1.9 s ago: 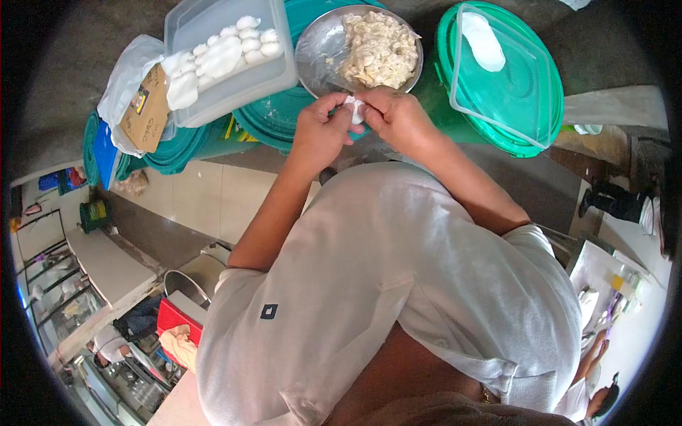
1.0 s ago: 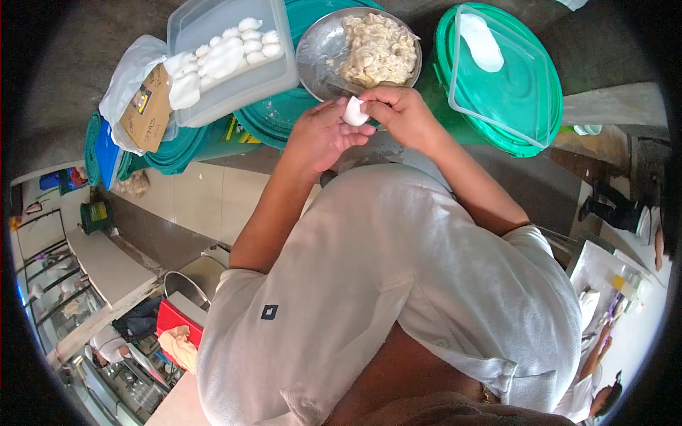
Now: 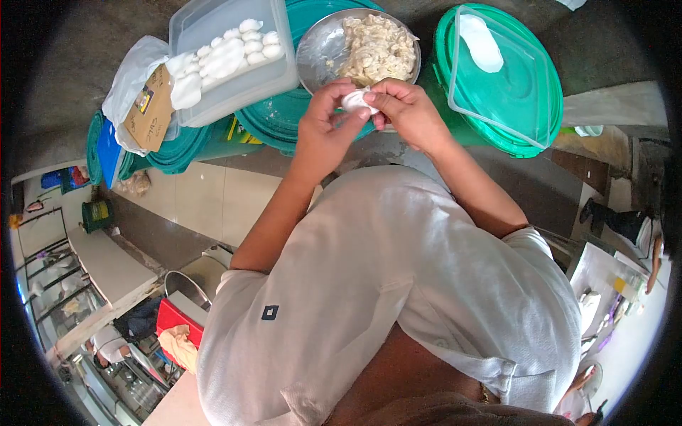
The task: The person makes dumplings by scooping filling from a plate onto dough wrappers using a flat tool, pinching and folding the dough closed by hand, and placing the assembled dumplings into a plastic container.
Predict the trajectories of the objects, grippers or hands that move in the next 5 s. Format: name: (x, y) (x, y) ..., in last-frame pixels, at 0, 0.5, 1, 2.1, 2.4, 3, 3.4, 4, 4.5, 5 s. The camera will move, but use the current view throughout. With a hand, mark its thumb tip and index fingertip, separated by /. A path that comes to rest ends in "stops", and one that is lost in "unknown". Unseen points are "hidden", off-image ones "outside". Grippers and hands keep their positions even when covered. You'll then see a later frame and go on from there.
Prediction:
white dumpling: (358, 102) (357, 107) (316, 105) (268, 29) stops
round white dough wrapper: (224, 59) (224, 59) (224, 59) (224, 59) (224, 59) (224, 59) (225, 58) (232, 56) (214, 64) (231, 129)
flat metal spreading knife: (343, 91) (343, 91) (343, 91) (343, 91) (343, 91) (343, 91) (343, 91) (349, 92) (365, 92) (383, 96)
left hand: (358, 105)/(352, 84) (341, 100)/(351, 98) (301, 100)/(313, 97) (207, 103)/(210, 100) (218, 79)/(207, 71) (215, 63)/(211, 59) (216, 56)/(212, 51) (229, 48)/(235, 36) (206, 57)/(208, 52) (204, 110)/(218, 96)
right hand: (368, 94)/(363, 103) (369, 96)/(361, 101) (331, 103)/(325, 89) (264, 28)/(269, 23) (260, 30)/(265, 25) (258, 31)/(263, 29) (269, 37)/(267, 23) (373, 111)/(370, 96) (380, 115)/(379, 106) (398, 118)/(392, 107)

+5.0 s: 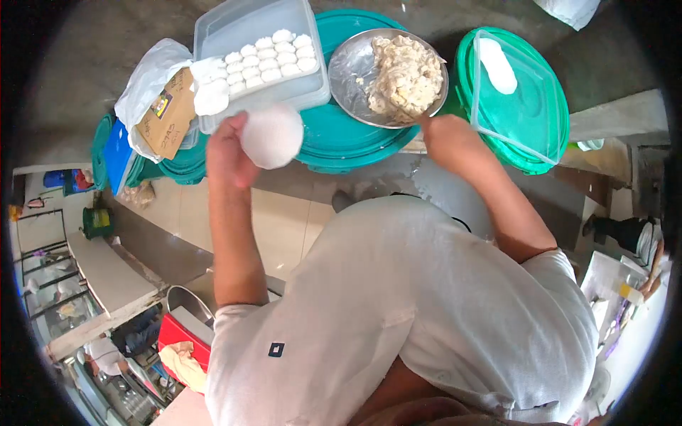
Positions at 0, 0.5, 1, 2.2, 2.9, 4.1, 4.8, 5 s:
round white dough wrapper: (272, 136) (338, 154) (353, 132) (348, 131) (344, 129) (291, 132) (282, 140) (305, 139)
flat metal spreading knife: (419, 115) (415, 126) (411, 126) (399, 137) (396, 138) (400, 117) stops
left hand: (244, 113)/(258, 101) (329, 141)/(338, 134) (338, 107)/(347, 106) (331, 109)/(343, 107) (321, 106)/(338, 103) (278, 115)/(298, 110) (277, 126)/(290, 124) (300, 128)/(311, 128)
right hand: (433, 136)/(426, 125) (440, 138)/(428, 130) (442, 137)/(425, 130) (443, 158)/(428, 144) (437, 164)/(425, 150) (314, 137)/(316, 130) (301, 142)/(306, 140) (323, 145)/(327, 142)

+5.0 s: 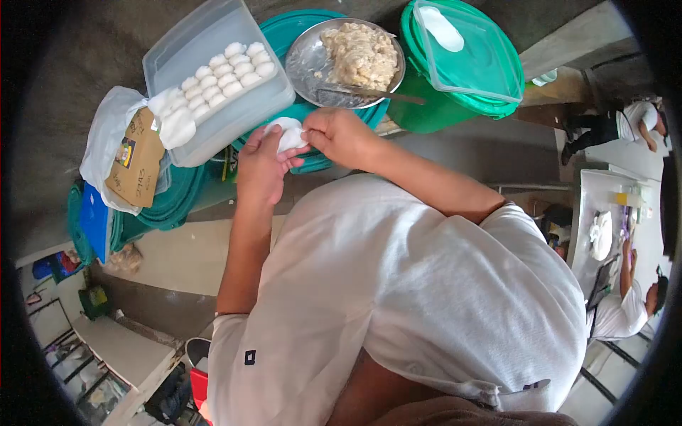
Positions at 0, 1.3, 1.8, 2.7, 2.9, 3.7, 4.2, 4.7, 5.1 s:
round white dough wrapper: (288, 135) (334, 137) (321, 126) (345, 121) (338, 116) (342, 125) (356, 145) (318, 134) (266, 147)
left hand: (280, 126)/(289, 124) (327, 130)/(332, 130) (326, 123)/(326, 120) (341, 123)/(344, 120) (333, 115)/(338, 112) (329, 118)/(342, 117) (342, 140)/(353, 136) (314, 139)/(303, 120) (249, 146)/(259, 140)
right hand: (307, 137)/(309, 134) (348, 134)/(344, 129) (338, 120)/(335, 119) (359, 116)/(356, 115) (352, 113)/(347, 110) (354, 116)/(347, 114) (360, 139)/(357, 137) (326, 127)/(325, 134) (275, 136)/(273, 141)

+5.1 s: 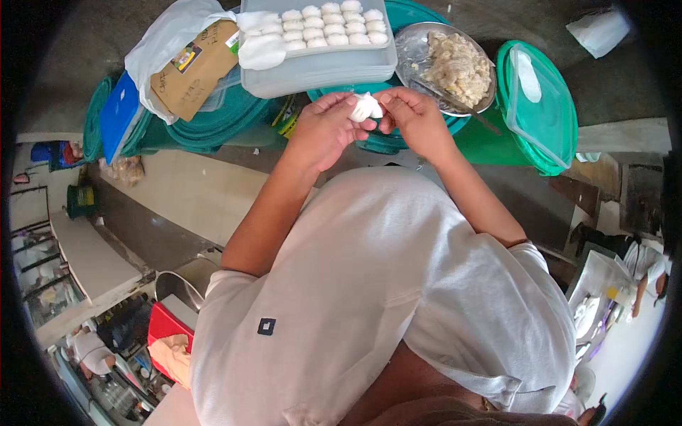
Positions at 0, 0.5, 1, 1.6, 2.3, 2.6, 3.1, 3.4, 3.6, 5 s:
round white dough wrapper: (365, 108) (314, 93) (362, 6) (368, 7) (349, 9) (351, 7) (372, 8) stops
round white dough wrapper: (262, 52) (262, 52) (262, 52) (262, 52) (262, 52) (262, 52) (261, 46) (289, 33) (355, 53) (401, 76)
flat metal spreading knife: (458, 105) (458, 105) (458, 105) (458, 105) (458, 105) (458, 105) (458, 105) (454, 105) (447, 103) (478, 111)
left hand: (350, 99)/(359, 99) (302, 83)/(315, 81) (292, 91)/(301, 91) (317, 107)/(325, 111) (361, 71)/(335, 50) (357, 70)/(332, 51) (274, 59)/(263, 49) (277, 19)/(281, 17) (333, 28)/(350, 28) (404, 73)/(396, 60)
right hand: (382, 101)/(375, 106) (322, 102)/(323, 85) (363, 5)/outside (370, 2)/(368, 1) (352, 10)/(353, 7) (356, 17)/(354, 13) (466, 86)/(479, 78) (464, 127)/(467, 116) (453, 126)/(453, 117) (507, 137)/(496, 124)

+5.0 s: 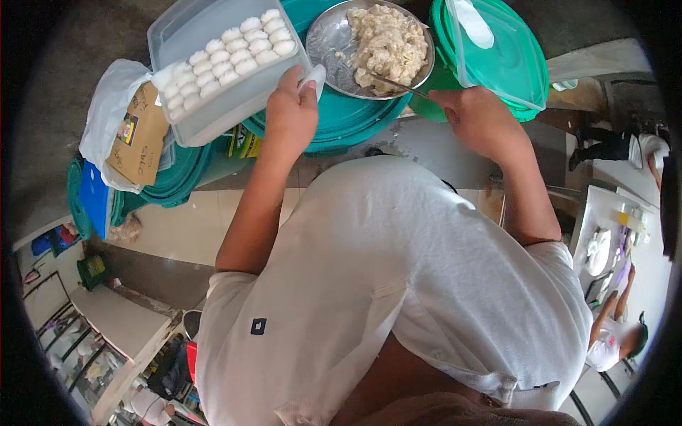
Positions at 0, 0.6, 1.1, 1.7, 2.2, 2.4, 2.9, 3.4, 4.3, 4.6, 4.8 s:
round white dough wrapper: (314, 82) (328, 115) (329, 105) (331, 103) (328, 104) (329, 103) (331, 99) (330, 98) (306, 77) (327, 73) (335, 77)
flat metal spreading knife: (410, 89) (404, 77) (394, 91) (395, 65) (402, 82) (399, 89) (383, 109) (382, 99) (389, 82) (382, 86) hidden
left hand: (311, 82)/(302, 68) (318, 93)/(322, 98) (312, 82)/(309, 75) (316, 80)/(316, 71) (312, 82)/(310, 72) (311, 80)/(312, 71) (310, 76)/(313, 70) (310, 77)/(311, 69) (281, 57)/(295, 52) (298, 51)/(319, 46) (307, 54)/(332, 49)
right hand: (450, 110)/(434, 98) (432, 92)/(417, 82) (417, 103)/(404, 93) (415, 85)/(404, 76) (433, 92)/(422, 86) (427, 99)/(419, 99) (421, 130)/(407, 117) (411, 120)/(399, 110) (427, 104)/(417, 91) (394, 100)/(388, 83) (362, 105)/(365, 82)

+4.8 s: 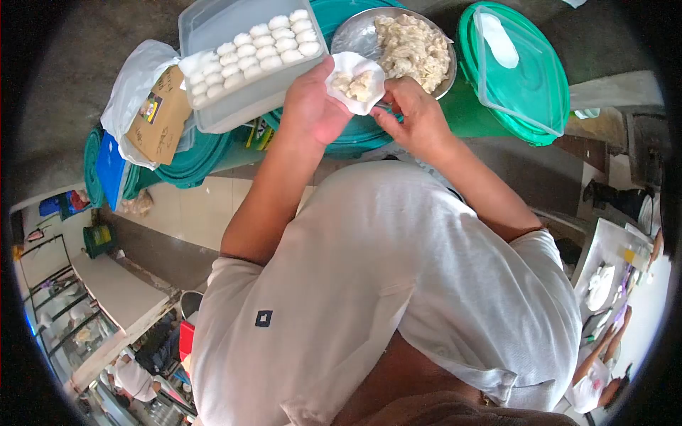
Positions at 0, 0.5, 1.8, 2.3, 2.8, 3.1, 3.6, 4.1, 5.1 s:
round white dough wrapper: (355, 83) (350, 87) (347, 95) (345, 95) (343, 98) (344, 100) (347, 98) (348, 98) (334, 95)
left hand: (329, 58)/(353, 56) (334, 73)/(346, 70) (351, 92)/(352, 86) (346, 90)/(348, 86) (339, 94)/(342, 90) (338, 96)/(344, 92) (338, 96)/(345, 92) (338, 93)/(344, 92) (320, 83)/(337, 83)
right hand: (377, 113)/(382, 91) (376, 94)/(380, 92) (369, 97)/(365, 90) (362, 95)/(358, 88) (360, 96)/(355, 91) (357, 95)/(354, 88) (358, 95)/(353, 87) (356, 92)/(356, 89) (344, 84)/(338, 88)

